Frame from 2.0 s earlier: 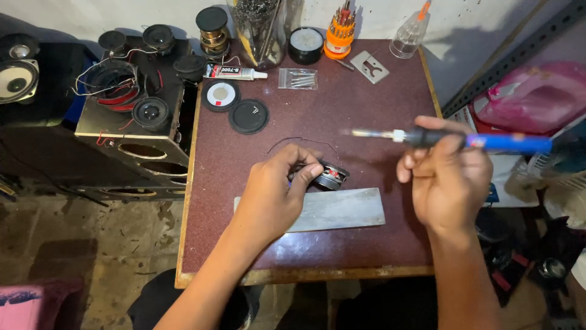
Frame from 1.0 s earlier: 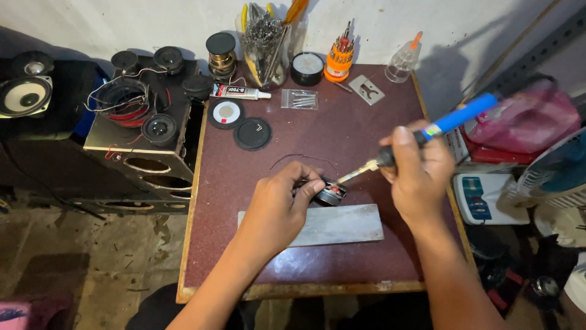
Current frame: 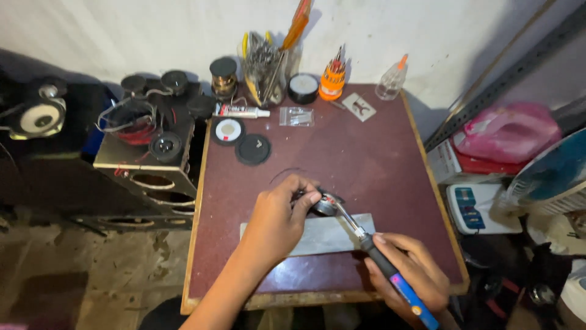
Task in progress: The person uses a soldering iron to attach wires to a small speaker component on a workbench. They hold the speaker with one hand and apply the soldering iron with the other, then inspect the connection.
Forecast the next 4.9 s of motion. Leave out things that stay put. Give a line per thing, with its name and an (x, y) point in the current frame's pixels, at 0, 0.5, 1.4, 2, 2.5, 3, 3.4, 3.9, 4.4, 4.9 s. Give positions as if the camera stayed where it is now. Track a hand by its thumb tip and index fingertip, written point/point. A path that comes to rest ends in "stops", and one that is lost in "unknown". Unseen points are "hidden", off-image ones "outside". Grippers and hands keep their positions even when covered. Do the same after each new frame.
blue soldering iron: (385, 266) (384, 280) (379, 286) stops
right hand: (370, 261)/(378, 237) (363, 264)/(377, 254) (354, 267)/(371, 259) stops

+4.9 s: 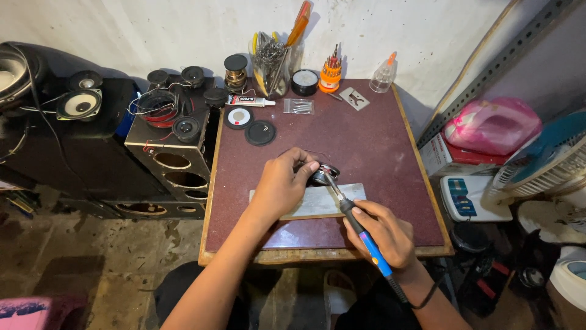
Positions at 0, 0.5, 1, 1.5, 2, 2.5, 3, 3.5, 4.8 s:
blue soldering iron: (362, 234) (361, 233) (361, 234) (363, 233) (365, 233) (369, 231) (371, 231) (371, 230) (382, 224)
left hand: (315, 165)/(311, 170) (314, 164)/(311, 170) (314, 165)/(312, 170) (315, 164)/(312, 169) (312, 160)/(310, 163) (316, 175)/(318, 160) (326, 174)/(319, 164) (325, 169)/(319, 164) (307, 170)/(327, 162)
right hand: (343, 220)/(355, 210) (343, 222)/(354, 210) (342, 222)/(353, 211) (345, 220)/(357, 210) (346, 220)/(359, 209) (352, 217)/(364, 206) (352, 217)/(365, 206) (352, 217)/(366, 205) (362, 209)/(377, 200)

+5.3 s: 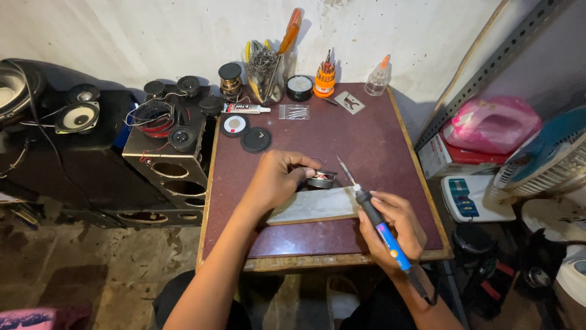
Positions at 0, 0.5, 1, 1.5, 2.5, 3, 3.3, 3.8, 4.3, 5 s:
blue soldering iron: (379, 225) (380, 224) (385, 220) (354, 179) (329, 181) (351, 177) (359, 177) (386, 172) (360, 181) (358, 184)
blue solder wire spool: (293, 183) (293, 183) (293, 183) (293, 183) (293, 183) (282, 186) (274, 184) (243, 184) (218, 172) (218, 172)
left hand: (313, 170)/(320, 167) (308, 172)/(319, 164) (299, 180)/(300, 158) (292, 165)/(298, 163) (299, 167)/(305, 165) (279, 184)/(284, 176) (272, 181)/(274, 169) (230, 182)/(235, 176) (312, 185)/(311, 163) (308, 172)/(310, 171)
right hand: (359, 212)/(373, 201) (360, 210)/(375, 200) (366, 207)/(379, 197) (322, 171)/(331, 147) (309, 169)/(305, 157) (324, 163)/(328, 147) (328, 161)/(338, 144) (352, 153)/(371, 136) (327, 166)/(341, 149) (325, 171)/(336, 153)

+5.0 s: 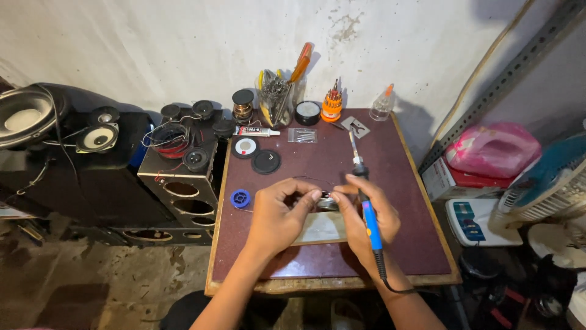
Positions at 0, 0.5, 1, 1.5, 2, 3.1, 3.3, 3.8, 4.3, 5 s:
blue soldering iron: (367, 206) (367, 205) (402, 225) (397, 246) (391, 254) (402, 254) (398, 258) (389, 261) stops
left hand: (318, 194)/(320, 192) (321, 195)/(324, 193) (310, 195)/(310, 195) (313, 201)/(314, 200) (313, 200)/(314, 199) (312, 203)/(313, 202) stops
right hand: (335, 193)/(346, 176) (333, 193)/(347, 177) (394, 216)/(387, 193) (378, 239)/(382, 217) (374, 248)/(376, 226) (387, 250)/(386, 226) (383, 253)/(382, 230) (373, 258)/(371, 234) stops

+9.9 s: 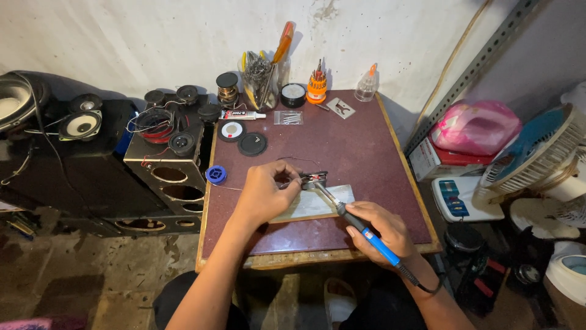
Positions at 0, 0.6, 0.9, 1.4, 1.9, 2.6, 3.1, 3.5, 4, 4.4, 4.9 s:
blue soldering iron: (365, 231) (366, 231) (365, 231) (367, 232) (366, 231) (365, 231) (365, 231) (365, 231) (365, 231) (365, 231) (379, 227)
right hand: (349, 229)/(349, 207) (348, 228)/(349, 208) (349, 228)/(348, 209) (349, 229)/(349, 208) (349, 228)/(349, 209) (349, 228)/(348, 209) (349, 227)/(348, 208) (349, 230)/(349, 209) (349, 229)/(348, 209) (348, 229)/(348, 209) (363, 225)/(364, 201)

